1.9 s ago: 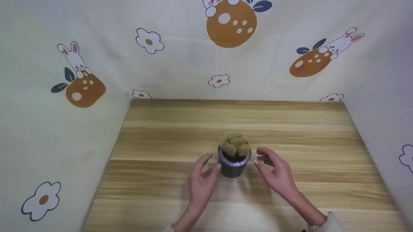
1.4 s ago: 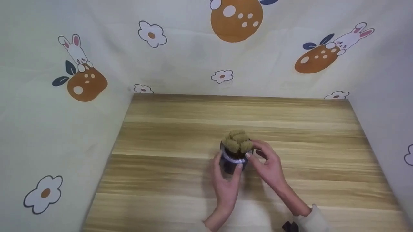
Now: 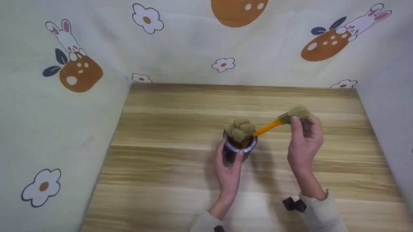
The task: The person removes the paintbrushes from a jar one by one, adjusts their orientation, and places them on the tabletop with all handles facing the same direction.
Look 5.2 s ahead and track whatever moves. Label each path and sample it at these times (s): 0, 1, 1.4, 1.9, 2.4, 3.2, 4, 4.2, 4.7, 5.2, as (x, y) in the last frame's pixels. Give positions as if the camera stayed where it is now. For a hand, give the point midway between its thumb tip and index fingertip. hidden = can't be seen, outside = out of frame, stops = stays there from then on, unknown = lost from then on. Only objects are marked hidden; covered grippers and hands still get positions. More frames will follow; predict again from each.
orange-handled paintbrush: (279, 122) (258, 144) (259, 149) (267, 155) stops
orange-handled paintbrush: hidden hidden hidden hidden hidden (240, 145) (249, 148) (258, 145) (289, 134) (281, 148)
right hand: (292, 117) (266, 129) (260, 133) (265, 125) (246, 141) (232, 139) (261, 129) (274, 123) (292, 116) (279, 129)

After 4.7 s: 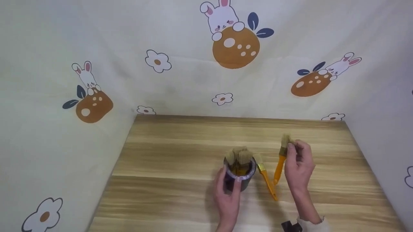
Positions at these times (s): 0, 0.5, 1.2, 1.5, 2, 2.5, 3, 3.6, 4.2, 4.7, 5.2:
orange-handled paintbrush: (282, 159) (279, 173) (279, 174) (272, 171) stops
orange-handled paintbrush: hidden hidden hidden hidden hidden hidden (244, 159) (245, 163) (252, 157) (271, 150) (289, 165)
right hand: (287, 146) (277, 158) (273, 160) (269, 152) (255, 153) (248, 155) (245, 161) (249, 164) (264, 151) (282, 142) (288, 151)

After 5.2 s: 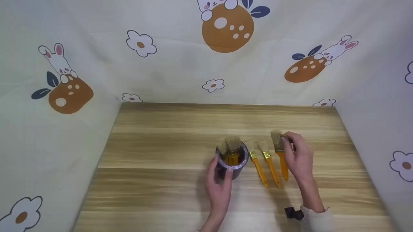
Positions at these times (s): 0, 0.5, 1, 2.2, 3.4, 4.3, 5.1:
orange-handled paintbrush: (281, 155) (281, 162) (281, 164) hidden (281, 165) stops
orange-handled paintbrush: hidden hidden hidden hidden (235, 152) (243, 142) (283, 146)
right hand: (280, 140) (279, 142) (276, 145) (259, 138) (238, 150) (260, 128) (296, 125)

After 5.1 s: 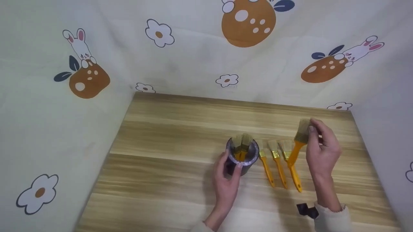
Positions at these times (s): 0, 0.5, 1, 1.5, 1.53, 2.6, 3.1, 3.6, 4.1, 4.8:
orange-handled paintbrush: (299, 143) (308, 161) (303, 167) stops
orange-handled paintbrush: hidden hidden hidden hidden hidden (244, 147) (249, 151) (253, 149) (287, 135) (322, 158)
right hand: (310, 125) (311, 139) (301, 143) (307, 135) (305, 134) (246, 139) (254, 135) (263, 129) (297, 116) (334, 139)

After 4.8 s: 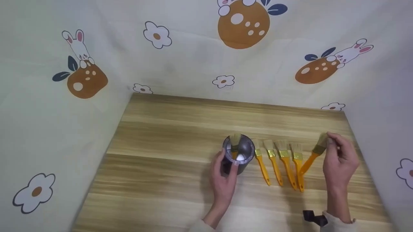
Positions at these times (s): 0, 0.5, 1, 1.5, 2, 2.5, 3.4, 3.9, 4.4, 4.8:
orange-handled paintbrush: (314, 155) (312, 168) (309, 164) stops
orange-handled paintbrush: (235, 146) (235, 146) (235, 146) (235, 146) (235, 146) (235, 146) (235, 146) (231, 150) (241, 144) (260, 141)
right hand: (326, 138) (319, 147) (312, 143) (316, 144) (309, 138) (272, 135) (235, 140) (232, 147) (246, 138) (269, 132)

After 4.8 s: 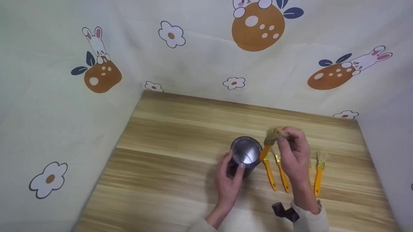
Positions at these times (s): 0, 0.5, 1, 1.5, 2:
orange-handled paintbrush: (268, 144) (308, 144) (337, 174) (332, 177) (335, 179)
right hand: (278, 136) (321, 136) (342, 160) (337, 164) (340, 166)

